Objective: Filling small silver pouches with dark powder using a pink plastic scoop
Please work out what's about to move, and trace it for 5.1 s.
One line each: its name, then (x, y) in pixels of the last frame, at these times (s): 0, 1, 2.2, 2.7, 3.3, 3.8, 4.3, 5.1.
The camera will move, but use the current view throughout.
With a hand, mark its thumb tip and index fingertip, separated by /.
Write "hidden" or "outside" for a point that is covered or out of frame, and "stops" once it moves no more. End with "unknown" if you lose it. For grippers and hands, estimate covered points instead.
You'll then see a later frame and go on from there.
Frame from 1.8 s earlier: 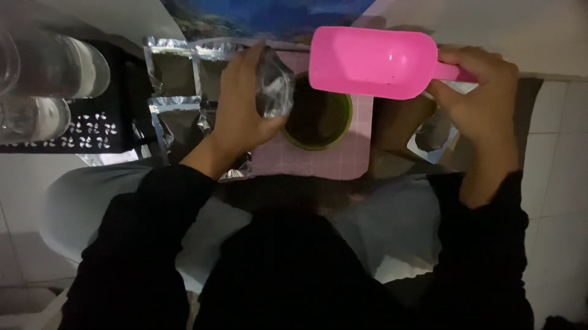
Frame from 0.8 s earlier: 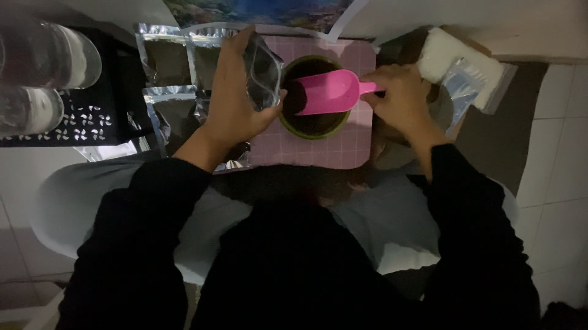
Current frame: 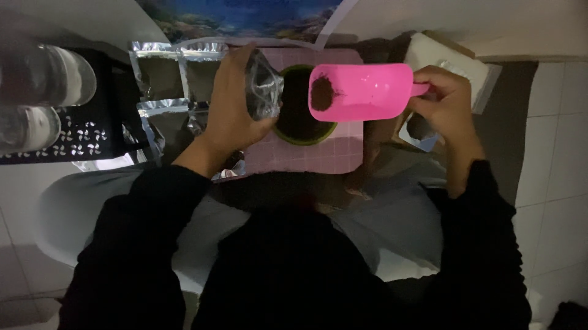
pink plastic scoop: (364, 92) (349, 57) (321, 59) (318, 64) (315, 65) (313, 63) (314, 67) (334, 92)
left hand: (282, 102)/(256, 48) (289, 106)/(258, 47) (280, 94)/(239, 42) (278, 99)/(240, 41) (276, 99)/(241, 41) (275, 101)/(240, 43) (279, 101)/(245, 46) (281, 99)/(246, 44)
right hand: (405, 103)/(405, 83) (406, 66)/(403, 56) (390, 47)/(377, 49) (382, 51)/(374, 52) (388, 54)/(372, 54) (387, 54)/(370, 53) (380, 56)/(365, 58) (370, 93)/(364, 81)

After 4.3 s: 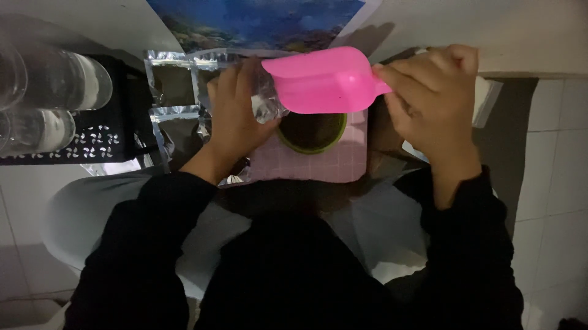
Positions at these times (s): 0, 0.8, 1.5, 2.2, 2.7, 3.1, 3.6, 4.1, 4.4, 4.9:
pink plastic scoop: (324, 82) (341, 105) (328, 111) (362, 96) (369, 73) (362, 72) (338, 82) (334, 81) (334, 81) (330, 85)
silver pouch with clear front: (265, 95) (270, 94) (267, 95) (271, 94) (280, 101) (277, 100) (270, 101) stops
left hand: (288, 112)/(258, 60) (289, 110)/(258, 58) (286, 109)/(258, 58) (289, 109)/(261, 56) (293, 122)/(277, 64) (298, 119)/(274, 63) (294, 116)/(267, 61) (292, 114)/(261, 58) stops
right hand: (388, 73)/(374, 75) (375, 106)/(370, 95) (355, 115)/(352, 97) (396, 110)/(400, 93) (414, 91)/(417, 76) (410, 86)/(415, 66) (402, 82)/(393, 75) (400, 75)/(388, 73) (399, 74)/(387, 77) (392, 79)/(381, 83)

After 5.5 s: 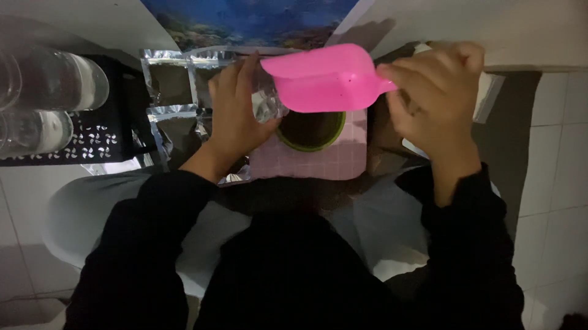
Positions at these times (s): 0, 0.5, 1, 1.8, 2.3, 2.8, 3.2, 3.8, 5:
pink plastic scoop: (326, 79) (348, 91) (327, 108) (347, 107) (354, 94) (357, 81) (342, 86) (333, 82) (331, 85)
left hand: (285, 111)/(255, 54) (286, 102)/(252, 49) (286, 110)/(258, 55) (283, 109)/(256, 56) (288, 109)/(262, 57) (290, 120)/(268, 59) (290, 113)/(270, 62) (288, 107)/(259, 58) (289, 108)/(262, 58)
right hand: (397, 76)/(379, 77) (389, 93)/(380, 86) (361, 112)/(350, 97) (382, 118)/(386, 104) (395, 106)/(396, 95) (405, 96)/(404, 83) (397, 88)/(393, 86) (397, 84)/(384, 78) (396, 80)/(385, 81)

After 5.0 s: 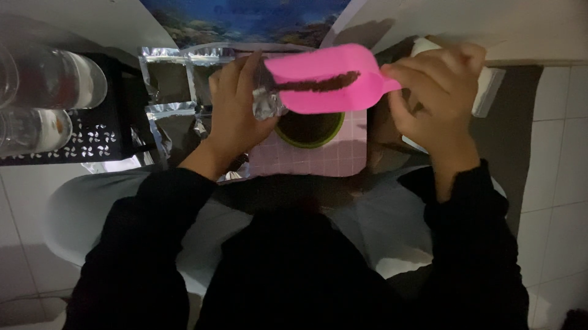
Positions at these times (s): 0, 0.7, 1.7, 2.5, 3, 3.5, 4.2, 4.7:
pink plastic scoop: (329, 80) (328, 77) (343, 101) (328, 106) (355, 96) (364, 82) (343, 74) (333, 74)
right hand: (394, 74)/(383, 74) (401, 75)/(384, 73) (384, 102)/(371, 91) (358, 108)/(354, 95) (392, 110)/(393, 93) (412, 96)/(408, 79) (400, 79)/(398, 71) (397, 69)/(387, 68)

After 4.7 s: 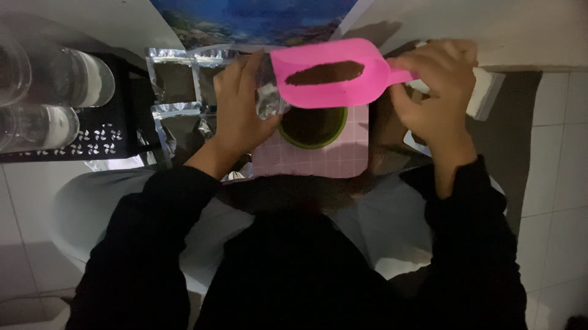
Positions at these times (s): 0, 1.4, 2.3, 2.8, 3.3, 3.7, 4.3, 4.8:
pink plastic scoop: (336, 74) (334, 76) (347, 103) (344, 134) stops
silver pouch with clear front: (269, 92) (270, 92) (259, 79) (278, 83) (304, 90) (290, 75) (285, 79) (284, 82)
left hand: (290, 103)/(259, 52) (288, 104)/(263, 55) (285, 86)/(249, 50) (318, 90)/(261, 54) (282, 104)/(290, 104) (262, 86)/(262, 108) (254, 94)/(261, 98) (248, 96)/(256, 98)
right hand: (399, 70)/(389, 68) (398, 70)/(384, 73) (394, 97)/(374, 95) (303, 133)/(298, 102) (331, 79)/(320, 92) (317, 72)/(314, 88) (315, 78)/(305, 94) (310, 87)/(306, 103)

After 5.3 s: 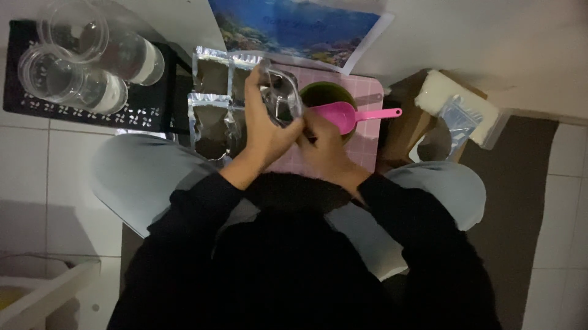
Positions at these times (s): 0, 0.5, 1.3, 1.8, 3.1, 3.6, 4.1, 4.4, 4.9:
pink plastic scoop: (342, 117) (336, 119) (359, 108) (380, 88) (360, 76) (359, 79) (359, 79) (361, 75) (356, 80)
silver pouch with clear front: (281, 95) (277, 62) (288, 85) (297, 84) stops
left hand: (296, 113)/(260, 64) (290, 81)/(279, 46) (309, 94)/(289, 54) (311, 94)/(302, 59) (311, 99)/(297, 53) (306, 103)/(297, 54) (310, 96)/(300, 56) stops
right hand: (294, 128)/(293, 123) (356, 132)/(360, 114) (387, 119)/(386, 107) (420, 106)/(416, 97) (421, 87)/(408, 74) (416, 90)/(408, 76) (421, 90)/(407, 78) (417, 85)/(410, 73) (421, 85)/(405, 78)

